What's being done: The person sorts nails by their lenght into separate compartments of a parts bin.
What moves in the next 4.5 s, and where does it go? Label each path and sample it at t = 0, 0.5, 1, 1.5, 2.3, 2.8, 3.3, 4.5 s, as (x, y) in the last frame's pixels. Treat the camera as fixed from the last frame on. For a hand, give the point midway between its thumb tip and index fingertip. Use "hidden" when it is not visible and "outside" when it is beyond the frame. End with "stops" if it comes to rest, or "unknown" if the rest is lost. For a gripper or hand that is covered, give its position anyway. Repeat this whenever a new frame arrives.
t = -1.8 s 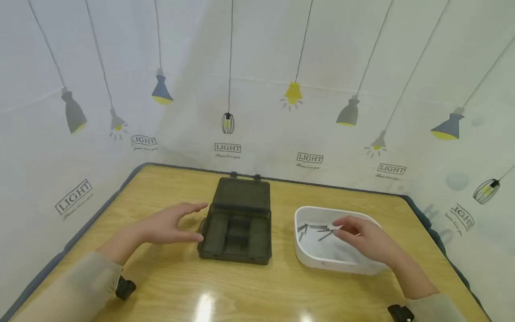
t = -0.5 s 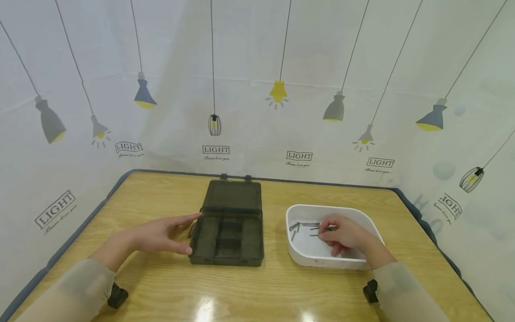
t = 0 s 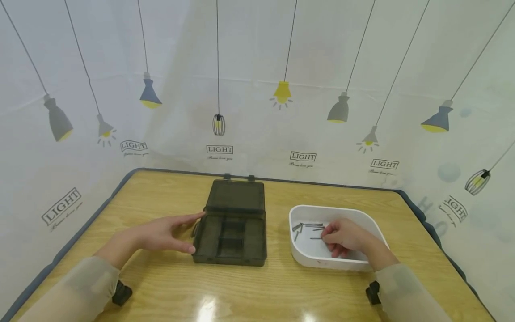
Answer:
dark metal nail: (316, 239) (318, 233) (318, 222) (301, 207) (241, 203) (227, 212) (219, 214) hidden
right hand: (320, 237) (319, 234) (318, 224) (301, 211) (243, 205) (230, 211) (220, 219) (289, 205)

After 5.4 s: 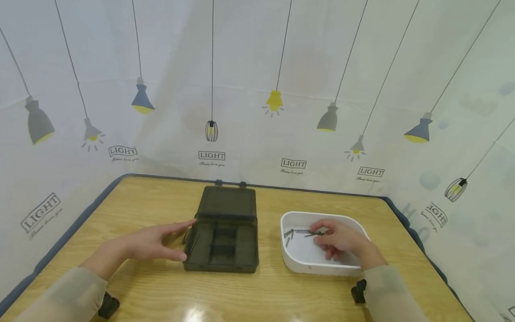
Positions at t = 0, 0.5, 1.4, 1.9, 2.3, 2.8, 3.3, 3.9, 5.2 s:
dark metal nail: hidden hidden hidden hidden hidden hidden hidden (309, 230) (240, 213)
right hand: (309, 233) (310, 235) (311, 233) (308, 237) (308, 238) (307, 237) (308, 239) (305, 229) (243, 214)

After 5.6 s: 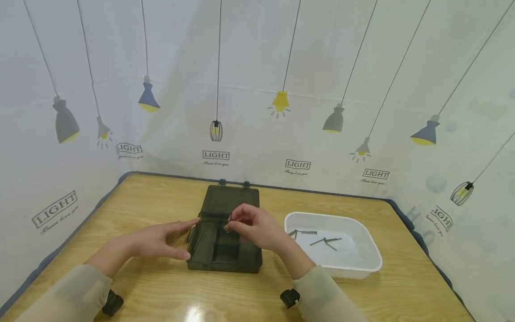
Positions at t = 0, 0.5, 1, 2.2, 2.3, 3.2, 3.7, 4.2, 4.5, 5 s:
dark metal nail: (229, 219) (216, 231) hidden hidden hidden hidden hidden hidden hidden hidden
dark metal nail: (334, 240) (334, 240) (334, 240) (334, 240) (334, 240) hidden hidden hidden (326, 237) (326, 230)
right hand: (232, 221) (219, 226) (217, 225) (317, 225) (320, 228) (320, 237) (320, 237) (320, 237) (320, 236) (319, 230)

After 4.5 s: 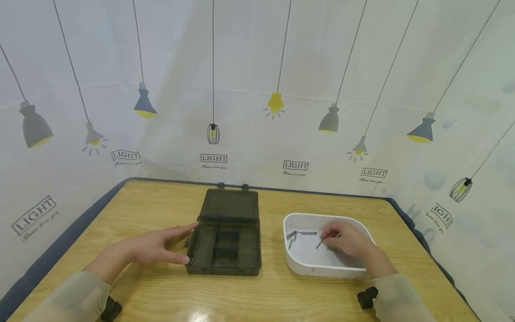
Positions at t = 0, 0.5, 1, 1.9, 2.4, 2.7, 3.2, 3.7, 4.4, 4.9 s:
dark metal nail: (325, 237) (325, 230) (312, 230) (270, 224) (227, 221) (213, 224) (203, 254) stops
right hand: (320, 237) (318, 231) (309, 226) (271, 217) (229, 221) (216, 223) (210, 234) (232, 230) (306, 224) (310, 229)

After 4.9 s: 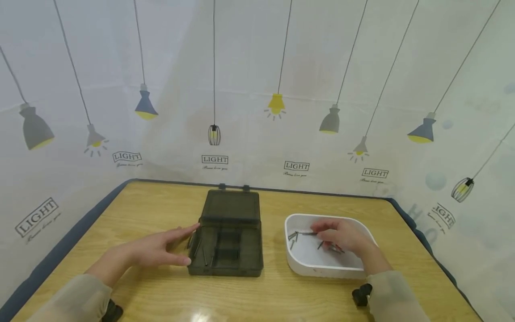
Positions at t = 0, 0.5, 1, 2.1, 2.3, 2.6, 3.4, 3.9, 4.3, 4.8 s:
dark metal nail: (308, 233) (308, 233) hidden (307, 236) (306, 234) (313, 229) (282, 214) (248, 219) (227, 224) (209, 237)
right hand: (312, 229) (312, 233) (311, 239) (311, 238) (309, 234) (310, 227) (282, 218) (250, 220) (231, 219) (213, 229)

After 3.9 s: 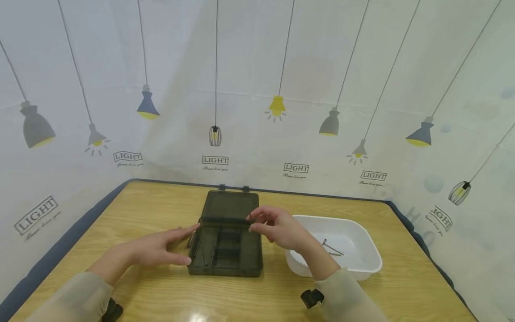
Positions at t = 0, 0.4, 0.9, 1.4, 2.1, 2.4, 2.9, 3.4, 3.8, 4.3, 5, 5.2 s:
dark metal nail: (248, 219) (227, 224) (209, 237) (201, 249) stops
right hand: (250, 221) (231, 220) (213, 229) (220, 227) (285, 221) (310, 228) (316, 235) (315, 241) (307, 242) stops

